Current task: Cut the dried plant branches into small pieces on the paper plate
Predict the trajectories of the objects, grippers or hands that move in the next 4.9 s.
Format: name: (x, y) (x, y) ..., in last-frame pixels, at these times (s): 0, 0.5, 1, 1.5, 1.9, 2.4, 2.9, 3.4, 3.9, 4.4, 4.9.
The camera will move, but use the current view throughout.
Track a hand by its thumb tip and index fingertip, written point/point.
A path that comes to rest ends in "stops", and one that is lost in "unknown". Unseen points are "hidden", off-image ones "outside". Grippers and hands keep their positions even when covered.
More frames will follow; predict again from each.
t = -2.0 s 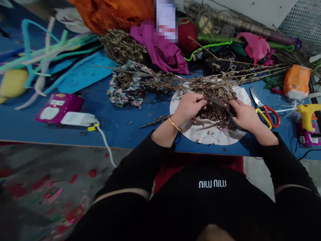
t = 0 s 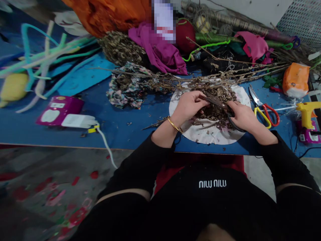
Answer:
left hand: (208, 103)/(208, 102) (203, 101)/(201, 108) (203, 102)/(202, 109) (201, 98)/(201, 105) (203, 101)/(205, 105) (201, 101)/(206, 105) (203, 102)/(200, 110) stops

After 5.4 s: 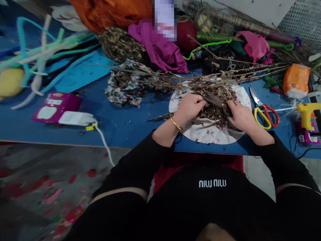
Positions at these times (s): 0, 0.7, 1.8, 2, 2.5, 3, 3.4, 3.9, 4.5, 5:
left hand: (204, 102)/(200, 110) (203, 99)/(203, 107) (204, 101)/(200, 110) (205, 102)/(199, 109) (205, 102)/(200, 109) (206, 102)/(202, 110) (204, 100)/(203, 107) (207, 102)/(205, 108) (208, 102)/(208, 110) (207, 102)/(207, 110)

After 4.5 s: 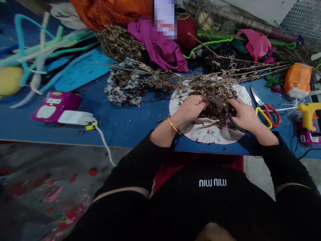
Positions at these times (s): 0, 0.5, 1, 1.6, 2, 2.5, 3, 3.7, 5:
dried plant branch: (165, 120) (165, 120) (206, 104) (208, 104) (205, 103) (206, 103) (208, 103) (207, 102) (204, 101)

